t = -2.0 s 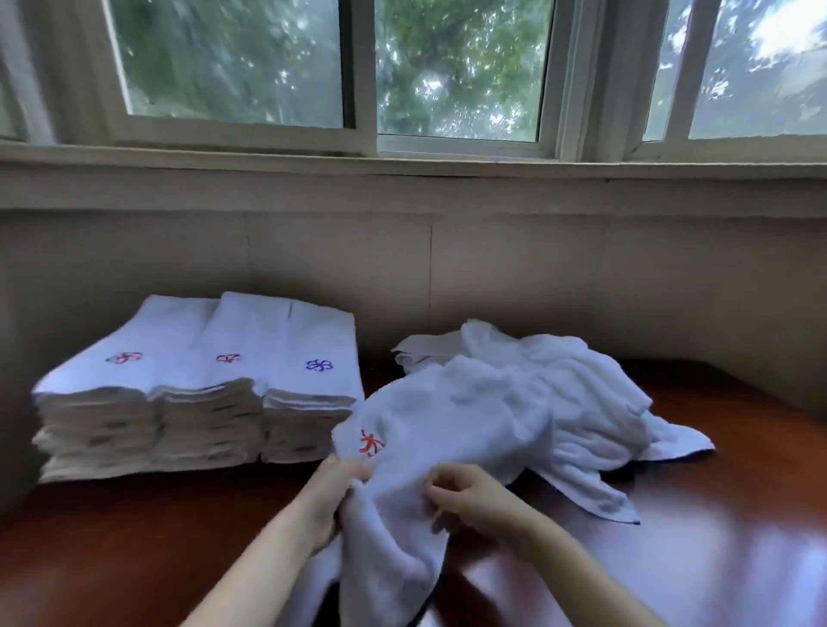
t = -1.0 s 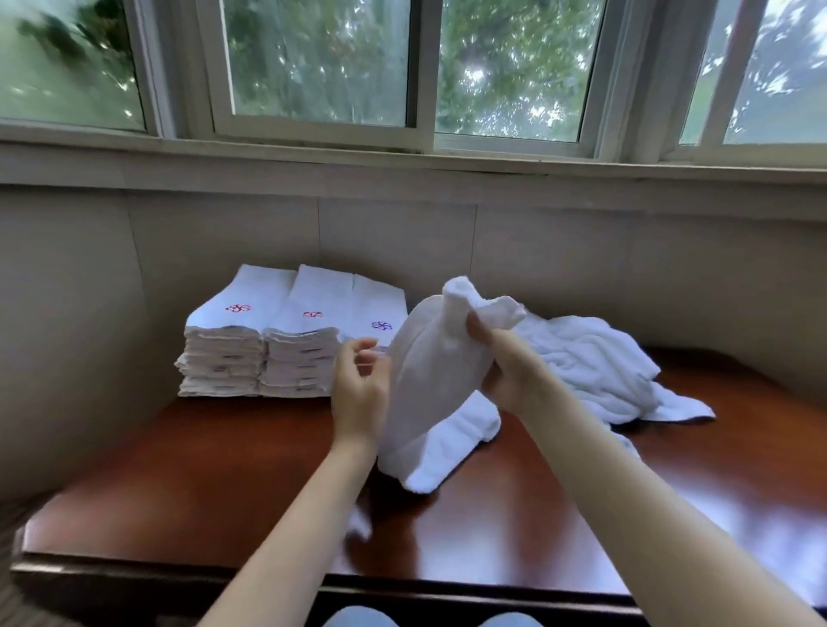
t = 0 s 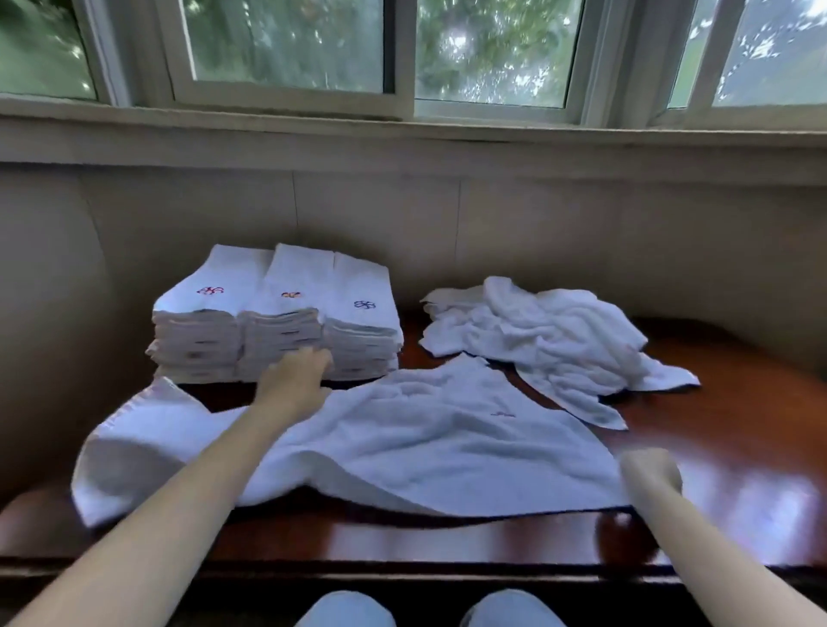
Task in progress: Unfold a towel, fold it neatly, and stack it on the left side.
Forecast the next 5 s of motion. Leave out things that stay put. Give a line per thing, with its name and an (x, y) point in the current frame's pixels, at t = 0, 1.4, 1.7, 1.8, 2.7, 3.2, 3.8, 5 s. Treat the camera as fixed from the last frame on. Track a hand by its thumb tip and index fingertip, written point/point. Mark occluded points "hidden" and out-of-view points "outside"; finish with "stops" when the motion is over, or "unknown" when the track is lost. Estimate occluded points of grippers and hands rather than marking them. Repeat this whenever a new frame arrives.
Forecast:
white towel with red flower emblem: (375, 446) (339, 452) (343, 452) (337, 449) (345, 499) (339, 483) (328, 478) (363, 486)
left hand: (330, 388)/(329, 364) (223, 390)/(197, 366) (194, 388)/(200, 360) (197, 386)/(199, 373) (113, 463)/(126, 471) (116, 430)/(98, 450) (137, 410)/(108, 387) (393, 413)/(377, 395)
right hand: (617, 442)/(620, 433) (427, 375)/(426, 355) (447, 374)/(438, 361) (451, 376)/(449, 379) (526, 443)/(516, 438) (355, 420)/(357, 425) (333, 435)/(347, 428) (499, 411)/(496, 397)

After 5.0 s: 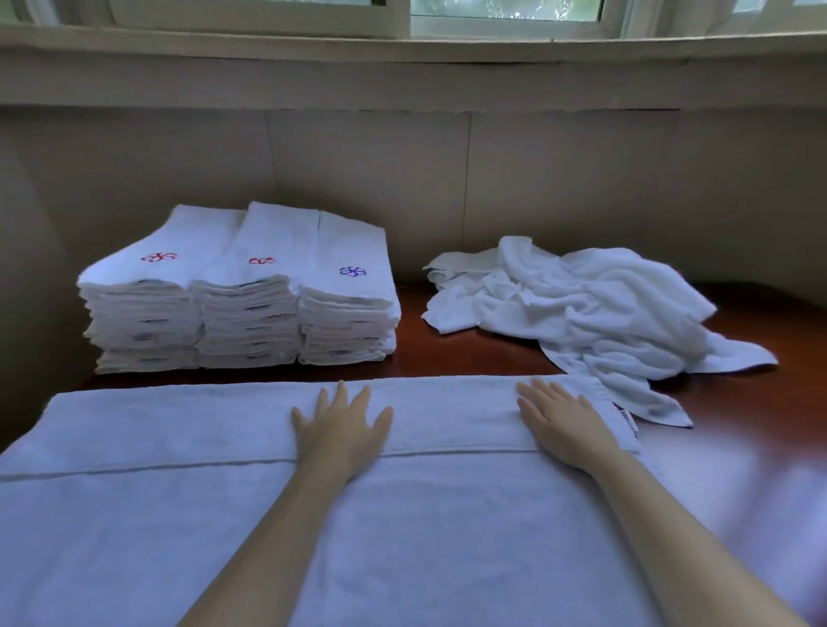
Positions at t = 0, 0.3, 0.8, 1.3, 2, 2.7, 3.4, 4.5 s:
white towel with red flower emblem: (349, 498) (318, 495) (335, 472) (326, 476) (340, 465) (323, 450) (302, 413) (358, 466)
left hand: (386, 405)/(368, 382) (390, 413)/(378, 386) (123, 403)/(105, 386) (103, 395)/(92, 415) (203, 437)/(206, 420) outside (63, 396)/(61, 378) (302, 392)/(306, 396)
right hand: (521, 401)/(517, 382) (524, 400)/(513, 379) (389, 404)/(396, 373) (390, 403)/(406, 393) (307, 468)/(311, 430) (341, 487)/(315, 455) (362, 364)/(384, 367) (651, 459)/(649, 469)

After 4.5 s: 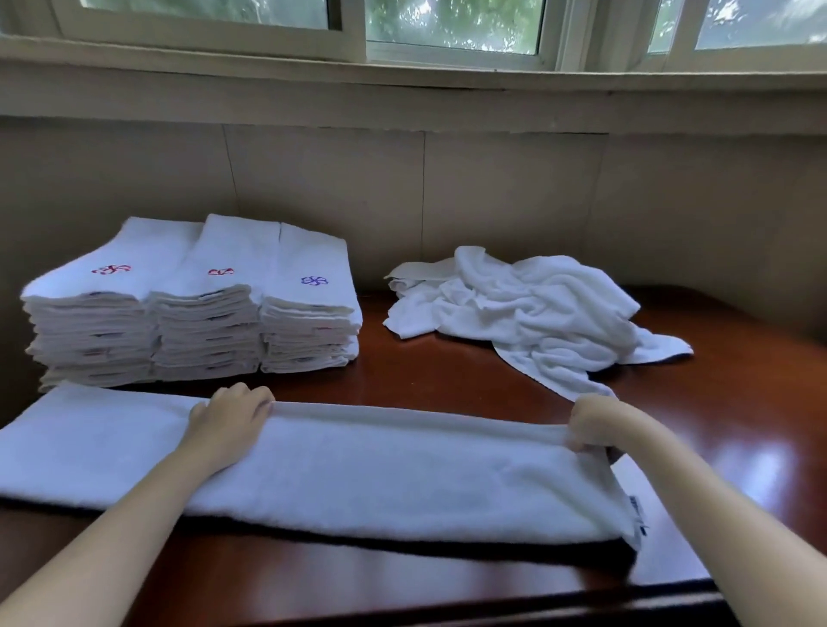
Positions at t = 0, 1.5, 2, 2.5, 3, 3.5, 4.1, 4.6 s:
white towel with red flower emblem: (323, 465) (315, 467) (317, 465) (323, 459) (309, 457) (321, 451) (318, 452) (341, 452)
left hand: (266, 398)/(270, 402) (386, 461)/(385, 422) (395, 453)/(386, 413) (394, 430)/(377, 397) (392, 448)/(390, 409) (80, 443)/(70, 423) (260, 429)/(241, 407) (391, 415)/(374, 392)
right hand: (588, 439)/(587, 448) (432, 470)/(447, 426) (452, 426)/(452, 404) (485, 437)/(492, 427) (419, 431)/(434, 402) (410, 391)/(416, 387) (436, 394)/(453, 391) (605, 415)/(598, 402)

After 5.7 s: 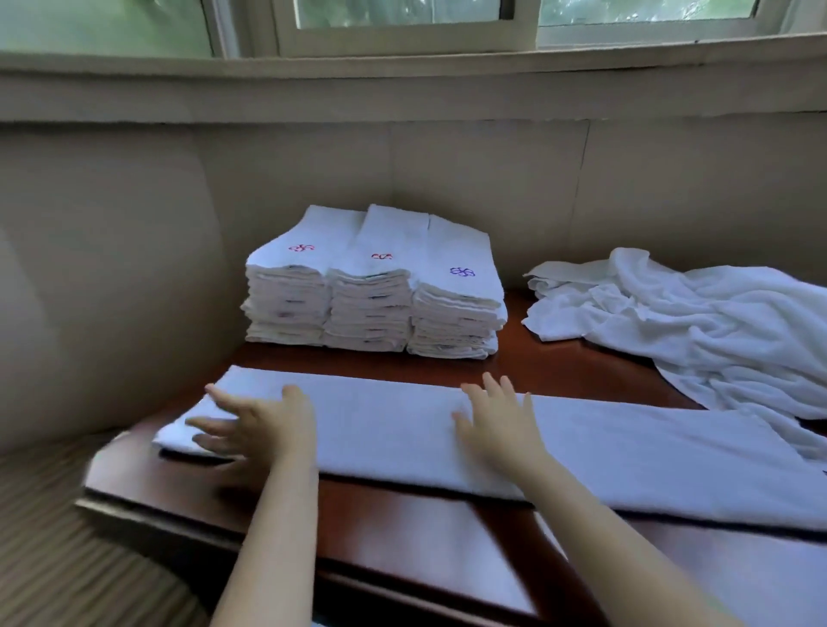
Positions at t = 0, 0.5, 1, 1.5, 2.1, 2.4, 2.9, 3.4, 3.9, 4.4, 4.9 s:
white towel with red flower emblem: (485, 440) (509, 443) (498, 442) (554, 443) (588, 458) (575, 453) (566, 450) (568, 445) (584, 445) (556, 371) (539, 469)
left hand: (284, 393)/(208, 391) (322, 363)/(319, 373) (232, 365)/(242, 369) (437, 381)/(452, 364) (509, 423)/(478, 413) (475, 393)/(436, 392) (482, 409)/(463, 404) (563, 441)/(547, 396) (503, 403)/(495, 411) (523, 385)/(505, 349) (486, 430)/(470, 428)
right hand: (458, 408)/(463, 384) (472, 399)/(462, 391) (483, 402)/(468, 405) (548, 423)/(539, 392) (736, 442)/(738, 410) (762, 417)/(765, 393) (743, 450)/(752, 444) (644, 421)/(645, 394) (571, 439)/(572, 403) (622, 317)/(590, 313) (696, 427)/(707, 424)

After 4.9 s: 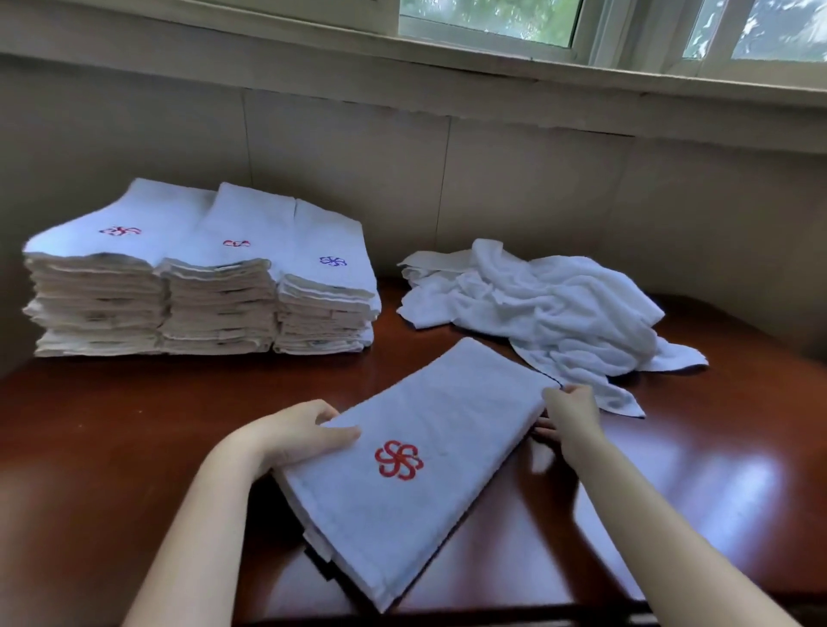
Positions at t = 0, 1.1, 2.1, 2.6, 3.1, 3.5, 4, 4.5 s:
white towel with red flower emblem: (420, 452) (161, 144) (118, 200) (114, 206) stops
white towel with dark red flower emblem: (588, 314) (588, 314) (588, 314) (588, 314) (573, 309) (592, 316) (546, 374) (391, 480)
left hand: (363, 427)/(347, 428) (87, 131)/(85, 108) (63, 220)/(61, 203) (188, 259)/(218, 245) (492, 322)/(500, 304) (559, 305)/(540, 301) (376, 374)/(386, 367) (267, 458)/(250, 419)
right hand: (543, 395)/(550, 390) (242, 113)/(240, 51) (181, 218)/(193, 206) (278, 299)/(267, 268) (585, 316)/(597, 298) (582, 351)/(587, 351) (503, 417)/(483, 414) (502, 489)/(525, 515)

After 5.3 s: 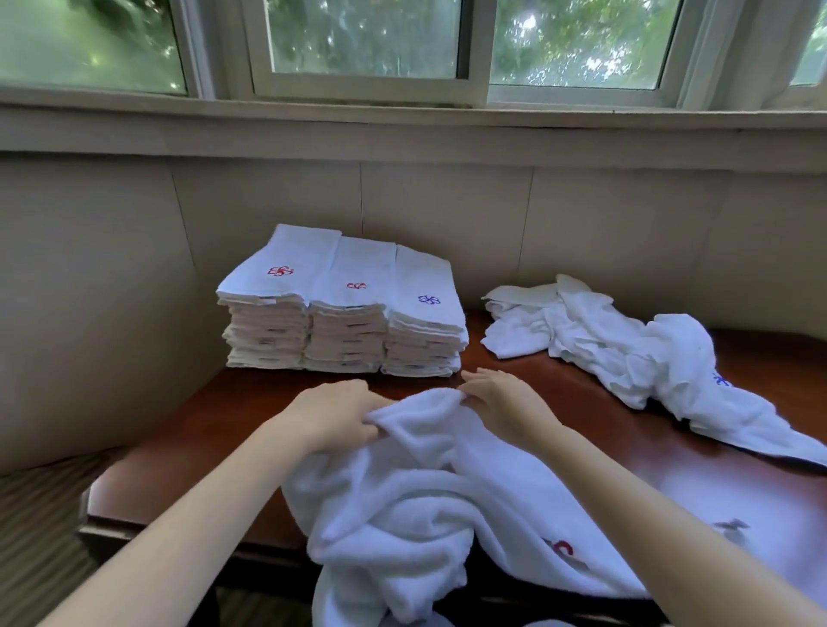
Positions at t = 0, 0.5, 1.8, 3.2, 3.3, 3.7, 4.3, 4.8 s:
white towel with dark red flower emblem: (446, 504) (446, 487) (445, 502) (431, 475) (428, 478) (437, 490) (452, 489) (482, 488)
left hand: (390, 427)/(406, 439) (302, 482)/(301, 469) (330, 460)/(322, 471) (241, 428)/(254, 422) (221, 433)/(235, 428) (258, 435)/(261, 420) (498, 439)/(484, 413) (501, 439)/(504, 414)
right hand: (466, 392)/(463, 398) (499, 363)/(513, 364) (580, 501)/(583, 497) (579, 416)/(580, 414) (582, 424)/(583, 423) (582, 497)/(569, 466) (682, 470)/(687, 460) (672, 448)/(678, 440)

